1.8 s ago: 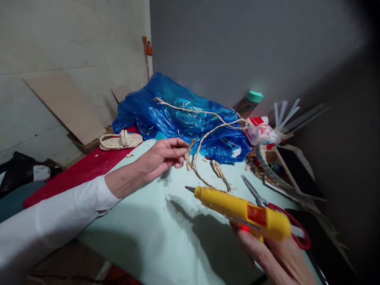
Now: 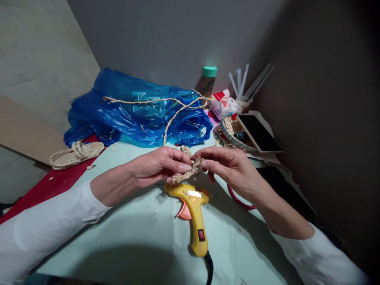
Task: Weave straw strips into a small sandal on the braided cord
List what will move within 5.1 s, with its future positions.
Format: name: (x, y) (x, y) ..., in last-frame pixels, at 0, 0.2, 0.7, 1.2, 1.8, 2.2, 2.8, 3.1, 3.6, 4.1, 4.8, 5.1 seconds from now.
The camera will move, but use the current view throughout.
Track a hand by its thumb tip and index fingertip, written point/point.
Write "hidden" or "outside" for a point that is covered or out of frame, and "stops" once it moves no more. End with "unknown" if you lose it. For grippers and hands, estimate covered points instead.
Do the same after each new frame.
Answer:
short braided straw strip: (188, 173) (188, 171) (189, 167) (199, 162) (211, 150) (210, 149) (210, 149) (214, 145) (206, 149) (201, 155) (193, 163) (193, 163)
small woven sandal sole on braided cord: (186, 151) (186, 151) (186, 151) (186, 151) (188, 153) (187, 153) (183, 156) (174, 149) (164, 159) (168, 161) (185, 169) (186, 170)
left hand: (192, 171)/(190, 168) (194, 172)/(192, 168) (195, 169)/(192, 166) (191, 162)/(193, 161) (187, 152)/(193, 147) (185, 155)/(192, 150) (183, 154)/(184, 155) (177, 150)/(178, 148) (173, 163)/(176, 158) (175, 162)/(178, 158) (181, 174)/(185, 155) (182, 177)/(181, 159)
right hand: (198, 162)/(192, 162) (198, 165)/(194, 164) (196, 160)/(196, 162) (204, 154)/(210, 160) (211, 150)/(216, 153) (209, 149)/(215, 154) (208, 148)/(211, 153) (213, 145)/(214, 149) (208, 150)/(210, 155) (199, 156)/(204, 163) (192, 163)/(194, 172) (191, 164)/(195, 171)

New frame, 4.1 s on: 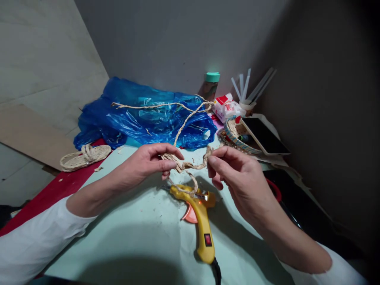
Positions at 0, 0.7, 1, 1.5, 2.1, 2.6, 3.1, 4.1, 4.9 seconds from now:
short braided straw strip: (207, 156) (199, 164) (199, 164) (194, 174) (188, 184) (187, 181) (185, 183) (187, 180) (187, 175)
small woven sandal sole on braided cord: (175, 162) (191, 171) stops
left hand: (182, 163)/(184, 160) (187, 175)/(191, 157) (189, 178)/(187, 161) (191, 184)/(188, 164) (192, 187)/(190, 163) (194, 185)/(191, 168) (193, 179)/(189, 169) (184, 176)/(188, 179) (180, 174)/(176, 175)
right hand: (206, 157)/(210, 165) (199, 164)/(200, 174) (198, 165)/(202, 173) (195, 174)/(199, 181) (191, 183)/(194, 191) (191, 185)/(191, 194) (185, 189)/(187, 186) (187, 185)/(185, 190) (190, 188)/(189, 173)

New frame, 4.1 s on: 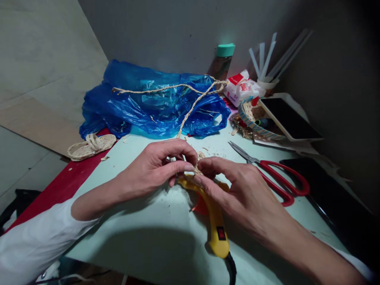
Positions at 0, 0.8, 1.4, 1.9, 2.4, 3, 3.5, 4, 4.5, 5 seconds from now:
short braided straw strip: (197, 169) (198, 164) (201, 168) (187, 146) (218, 154) (227, 128) (228, 143) (242, 150) (245, 140) (230, 143)
left hand: (193, 165)/(198, 168) (190, 162)/(185, 164) (193, 164)/(201, 169) (183, 143)/(180, 145) (221, 149)/(210, 154) (220, 128)/(211, 127) (231, 133)/(220, 140) (245, 132)/(247, 155) (216, 110)/(223, 114) (245, 143)/(242, 141)
right hand: (197, 175)/(194, 180) (201, 178)/(200, 161) (210, 172)/(205, 180) (221, 150)/(216, 150) (217, 157)/(222, 170) (242, 142)/(228, 124) (233, 152)/(230, 156) (253, 158)/(277, 192) (259, 145)/(271, 175) (242, 148)/(263, 171)

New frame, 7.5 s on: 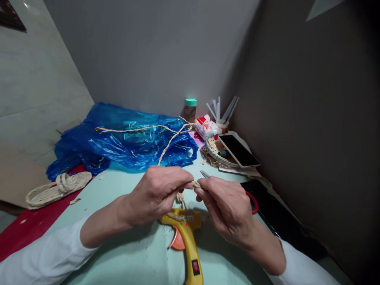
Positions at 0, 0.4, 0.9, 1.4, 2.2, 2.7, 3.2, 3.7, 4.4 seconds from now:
short braided straw strip: (195, 184) (194, 186) (193, 178) (191, 189) (182, 187) (185, 190) (186, 188) (184, 186) (185, 194)
left hand: (187, 182)/(191, 191) (185, 186)/(191, 195) (195, 181)/(198, 182) (191, 188)/(182, 205) (183, 186)/(172, 203) (187, 188)/(173, 204) (190, 184)/(176, 198) (183, 180)/(171, 197) (180, 194)/(179, 211)
right hand: (199, 192)/(198, 202) (195, 192)/(200, 202) (199, 185)/(208, 202) (194, 197)/(204, 217) (187, 197)/(187, 206) (187, 196)/(193, 211) (190, 193)/(189, 202) (187, 194)/(194, 207) (188, 193)/(198, 225)

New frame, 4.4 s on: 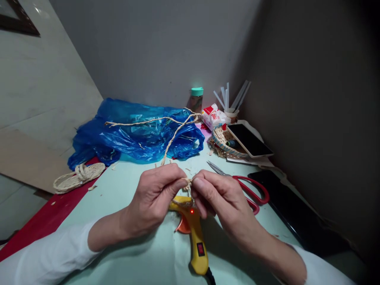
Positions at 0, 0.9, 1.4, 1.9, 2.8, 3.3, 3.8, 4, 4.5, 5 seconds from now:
short braided straw strip: (189, 181) (192, 182) (188, 173) (194, 165) (198, 174) (182, 172) stops
small woven sandal sole on braided cord: (187, 188) (187, 188) (187, 188) (187, 188) (183, 176) (171, 157) (184, 162) (186, 165) (170, 151) (164, 167)
left hand: (184, 181)/(183, 196) (187, 176)/(183, 195) (189, 165)/(176, 181) (177, 151)/(179, 169) (180, 174)/(186, 173) (175, 159)/(177, 154) (185, 163)/(187, 156) (186, 165)/(189, 157) (170, 154)/(172, 145) (167, 166)/(175, 158)
right hand: (192, 179)/(202, 209) (197, 188)/(199, 204) (194, 171)/(195, 196) (200, 168)/(199, 172) (207, 172)/(204, 170) (199, 171)/(196, 148) (193, 174)/(204, 137) (190, 171)/(193, 156) (192, 177)/(189, 188) (204, 159)/(200, 153)

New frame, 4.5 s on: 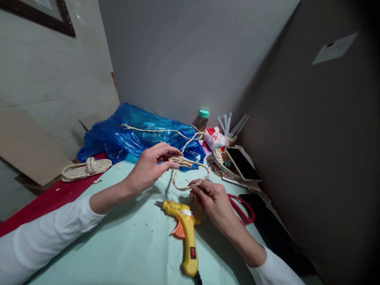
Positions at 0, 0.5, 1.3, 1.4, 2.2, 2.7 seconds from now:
small woven sandal sole on braided cord: (181, 162) (178, 173) (210, 163) (211, 163) (159, 165) (123, 151)
left hand: (180, 163)/(183, 157) (177, 173)/(184, 167) (177, 179)/(177, 185) (177, 177)/(174, 187) (164, 172)/(162, 168) (134, 152)/(135, 157)
right hand: (193, 187)/(188, 197) (207, 173)/(203, 167) (218, 168)/(209, 173) (215, 171)/(206, 170) (157, 188)/(161, 163) (169, 179)/(162, 179)

